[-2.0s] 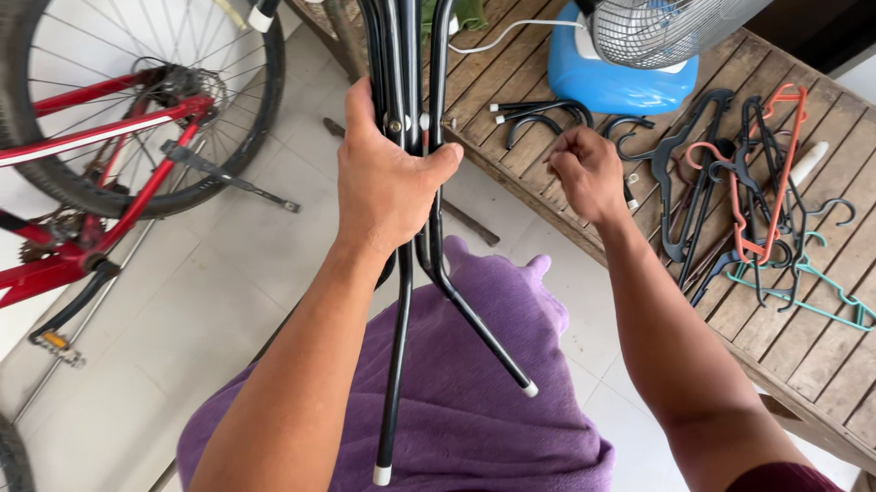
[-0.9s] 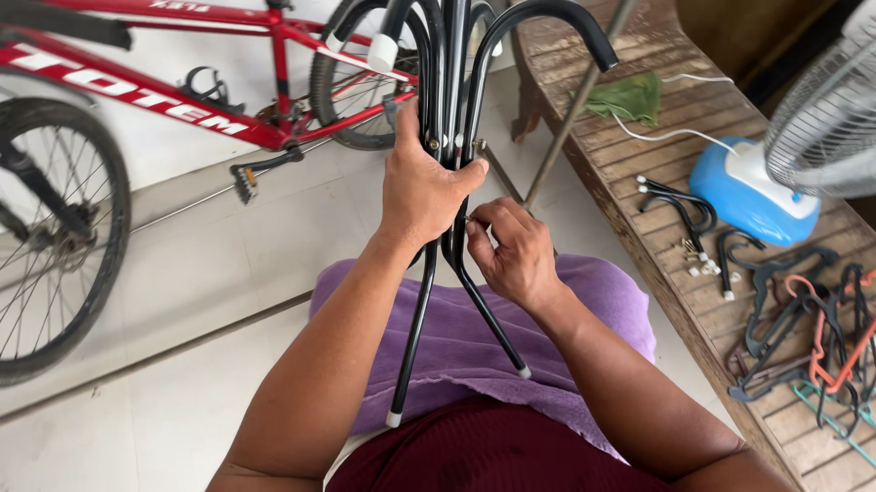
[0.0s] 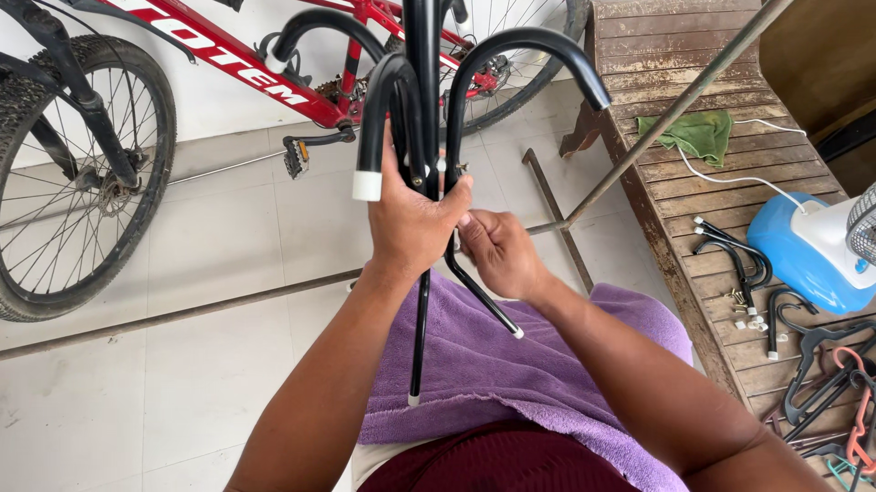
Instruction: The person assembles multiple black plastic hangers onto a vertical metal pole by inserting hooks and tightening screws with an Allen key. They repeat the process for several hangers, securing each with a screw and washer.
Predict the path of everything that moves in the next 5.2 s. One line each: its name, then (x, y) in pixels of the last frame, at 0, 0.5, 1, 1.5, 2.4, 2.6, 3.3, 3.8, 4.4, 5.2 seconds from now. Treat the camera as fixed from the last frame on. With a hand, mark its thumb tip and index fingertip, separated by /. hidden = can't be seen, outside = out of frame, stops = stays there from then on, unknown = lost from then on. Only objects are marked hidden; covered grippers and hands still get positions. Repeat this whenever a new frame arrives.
black metal coat rack pole with curved hooks: (426, 171) (419, 182) (409, 202) (425, 211) (431, 221) (436, 225) (436, 227) (443, 223) (433, 224) (431, 222)
silver Allen key: hidden hidden (525, 247) (477, 243) (476, 232) (477, 232) (479, 255) (492, 230) (478, 247) (472, 250)
left hand: (468, 178)/(410, 115) (459, 202)/(409, 152) (442, 225)/(398, 176) (455, 237)/(438, 229) (460, 241)/(427, 203) (464, 243)/(426, 199) (464, 244)/(421, 193) (470, 253)/(429, 197) (463, 245)/(427, 201) (460, 246)/(430, 205)
right hand: (456, 219)/(469, 244) (454, 245)/(464, 274) (526, 250)/(522, 243) (468, 249)/(476, 244) (473, 230)/(478, 222) (475, 230)/(480, 222) (485, 234)/(481, 230) (492, 198)/(488, 194) (468, 273)/(475, 270) (457, 286)/(469, 282)

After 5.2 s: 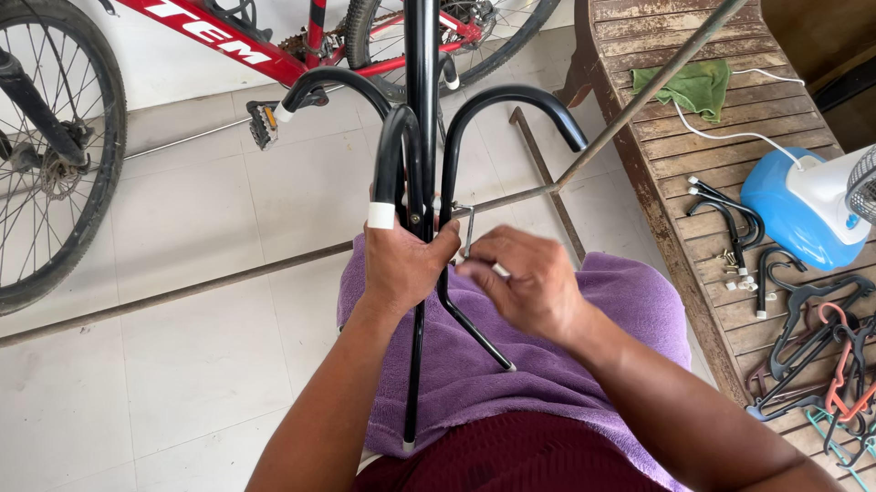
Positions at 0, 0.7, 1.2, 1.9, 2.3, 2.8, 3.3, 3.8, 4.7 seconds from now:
black metal coat rack pole with curved hooks: (423, 198) (417, 201) (427, 201) (420, 198) (418, 196) (436, 204) (433, 203) (425, 162) (446, 159)
silver Allen key: (469, 227) (462, 230) (473, 211) (460, 215) (457, 239) (472, 212) (477, 208) (512, 212) (527, 219)
small brass screw: (450, 260) (450, 260) (450, 260) (450, 260) (450, 260) (450, 260) (450, 260) (450, 260) (491, 220)
left hand: (455, 223)/(421, 179) (449, 222)/(422, 191) (456, 225)/(415, 174) (453, 220)/(430, 193) (447, 223)/(430, 195) (446, 245)/(438, 182) (447, 265)/(441, 207) (450, 229)/(443, 173) (473, 227)/(461, 164)
right hand: (454, 266)/(466, 261) (451, 278)/(458, 268) (479, 188)/(473, 213) (462, 196)/(471, 193) (453, 257)/(461, 223) (471, 177)/(484, 203) (481, 169)/(478, 193) (503, 212)/(507, 206) (507, 227)/(521, 217)

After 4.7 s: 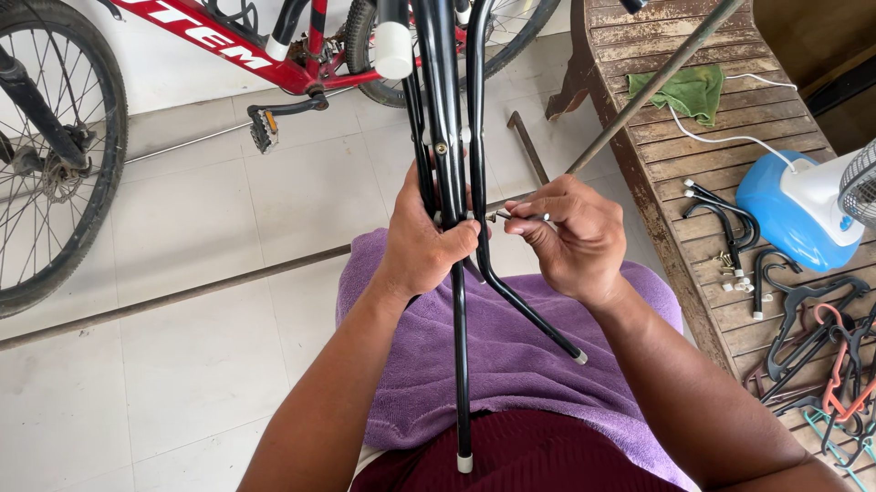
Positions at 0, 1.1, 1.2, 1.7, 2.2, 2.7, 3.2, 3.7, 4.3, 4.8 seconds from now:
black metal coat rack pole with curved hooks: (446, 157) (459, 164) (460, 165) (480, 178) (455, 171) (453, 170) (454, 168) (443, 168) (449, 178) (432, 182)
silver Allen key: (527, 217) (511, 231) (521, 225) (528, 220) (543, 223) (520, 236) (517, 234) (505, 210) (503, 220) (496, 227)
small brass screw: (493, 217) (493, 230) (496, 228) (513, 238) (497, 237) (494, 234) (493, 232) (486, 227) (485, 218) (478, 220)
left hand: (473, 225)/(462, 162) (476, 237)/(470, 172) (478, 237)/(469, 169) (495, 247)/(491, 179) (476, 242)/(474, 171) (473, 240)/(471, 174) (474, 239)/(470, 170) (469, 237)/(458, 171) (477, 232)/(458, 171) (469, 230)/(447, 182)
right hand: (508, 225)/(522, 214) (502, 243)/(507, 238) (506, 234)/(517, 230) (531, 212)/(517, 195) (524, 235)/(531, 223) (513, 236)/(523, 230) (511, 236)/(518, 235) (495, 242)/(503, 196) (504, 254)/(507, 238) (500, 232)/(501, 244)

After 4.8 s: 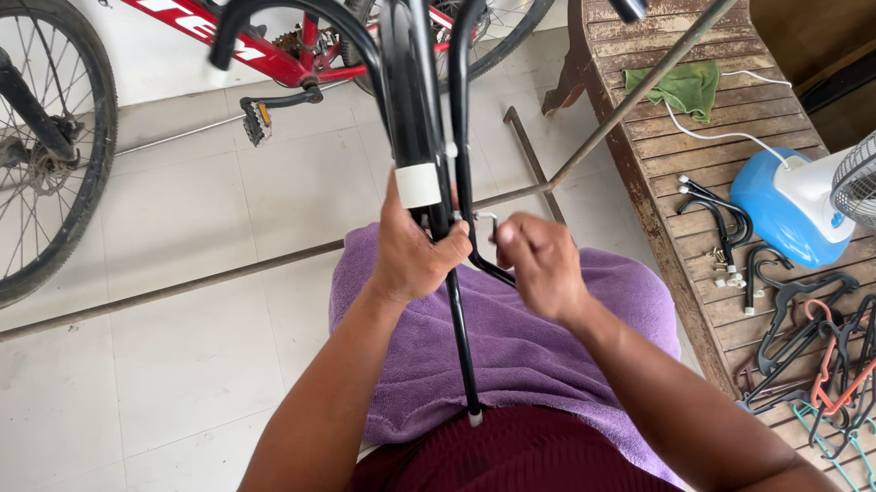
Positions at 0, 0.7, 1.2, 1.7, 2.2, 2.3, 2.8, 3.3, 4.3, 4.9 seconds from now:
black metal coat rack pole with curved hooks: (430, 178) (451, 187) (450, 188) (444, 184) (469, 191) (484, 187) (572, 154) (638, 100) (599, 129) (568, 176)
silver Allen key: (493, 223) (501, 228) (501, 231) (498, 220) (509, 272) (519, 266) (570, 239) (599, 183) (718, 42) hidden
small brass screw: (475, 216) (488, 231) hidden hidden hidden hidden hidden hidden hidden hidden
left hand: (467, 226)/(444, 177) (482, 241)/(461, 188) (478, 245)/(461, 194) (473, 245)/(458, 184) (481, 246)/(465, 195) (483, 249)/(466, 193) (540, 219)/(535, 169) (590, 180)/(588, 136) (540, 209)/(527, 174) (520, 201)/(500, 149)
right hand: (497, 228)/(497, 240) (499, 192)/(502, 213) (508, 225)/(526, 200) (494, 241)/(500, 197) (504, 231)/(506, 281) (505, 232)/(509, 275) (558, 206)/(555, 236) (611, 171)/(596, 201) (764, 12)/(722, 25) (574, 152)/(564, 160)

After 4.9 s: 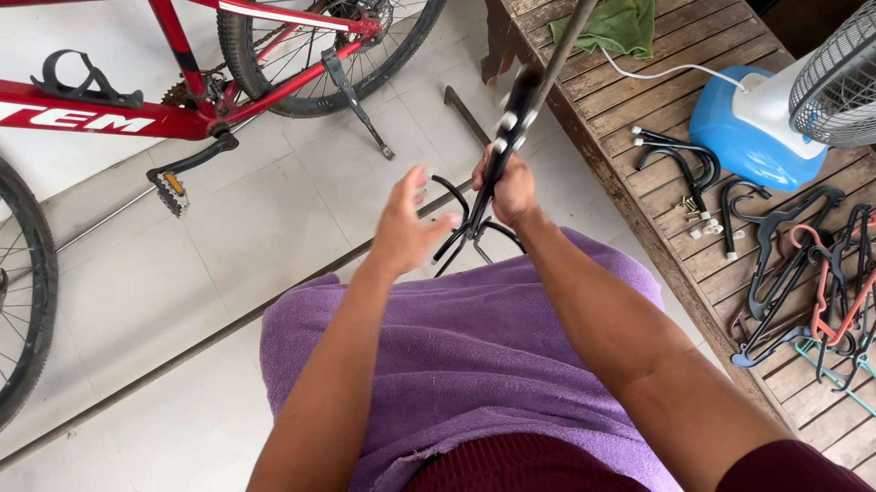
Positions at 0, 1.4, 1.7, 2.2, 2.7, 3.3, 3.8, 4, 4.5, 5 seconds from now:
black metal coat rack pole with curved hooks: (487, 189) (452, 198) (452, 198) (452, 198) (452, 198) (452, 198) (452, 198) (466, 148) (476, 149) (474, 145)
silver Allen key: hidden hidden hidden hidden hidden (716, 165) (679, 123) (643, 112) (608, 124) (595, 115)
black curved hook with white tip: (680, 142) (680, 142) (680, 142) (680, 142) (694, 140) (620, 135) (549, 121) (537, 113) (526, 108) (517, 103)
left hand: (452, 221)/(417, 171) (621, 216)/(608, 202) (619, 218)/(608, 209) (602, 223)/(594, 218) (586, 235)/(580, 229) (529, 209)/(509, 177) (515, 210)/(440, 92) (528, 189)/(455, 99) (514, 148)/(476, 117) (508, 141)/(480, 141)
right hand: (498, 146)/(490, 157) (673, 219)/(681, 211) (695, 218)/(691, 219) (703, 181)/(711, 189) (703, 172)/(705, 185) (682, 155)/(698, 156) (631, 119)/(662, 106) (610, 113)/(634, 100) (580, 124)/(606, 113) (565, 122)/(595, 107)

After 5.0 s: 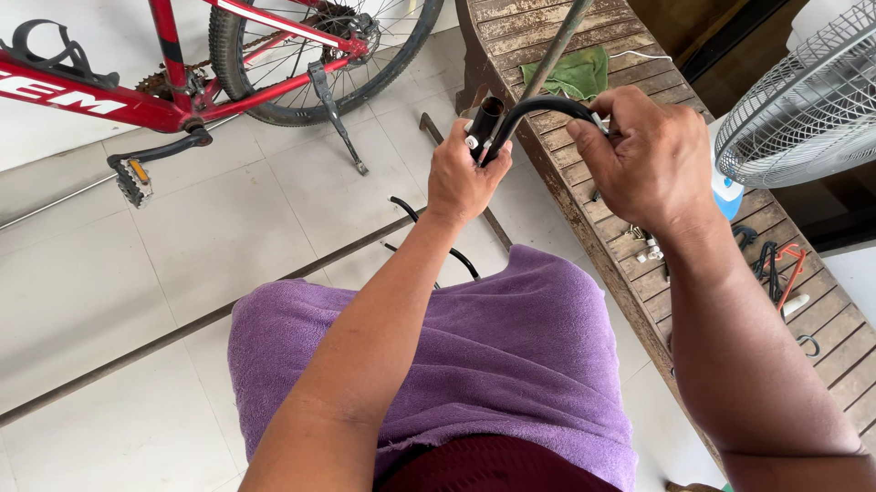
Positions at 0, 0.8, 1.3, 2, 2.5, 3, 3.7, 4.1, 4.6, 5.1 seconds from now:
black metal coat rack pole with curved hooks: (478, 148) (457, 192) (469, 164) stops
silver Allen key: (600, 123) (606, 114) (601, 123) (559, 214) (553, 172) (548, 169) (523, 180) (523, 178) (518, 193) (545, 178)
black curved hook with white tip: (531, 105) (534, 110) (538, 108) (546, 119) stops
left hand: (512, 146)/(486, 143) (513, 152)/(468, 143) (495, 155)/(470, 143) (493, 161)/(470, 145) (497, 160)/(470, 146) (512, 157)/(470, 146) (512, 155)/(471, 150) (515, 157)/(470, 148) (500, 161)/(469, 144) (494, 165)/(468, 146)
right hand: (573, 126)/(600, 116) (586, 112)/(602, 107) (582, 116)/(603, 110) (539, 229)/(537, 209) (532, 163)/(526, 165) (512, 164)/(518, 167) (508, 152)/(507, 168) (509, 152)/(508, 177) (503, 171)/(519, 158) (529, 182)/(525, 179)

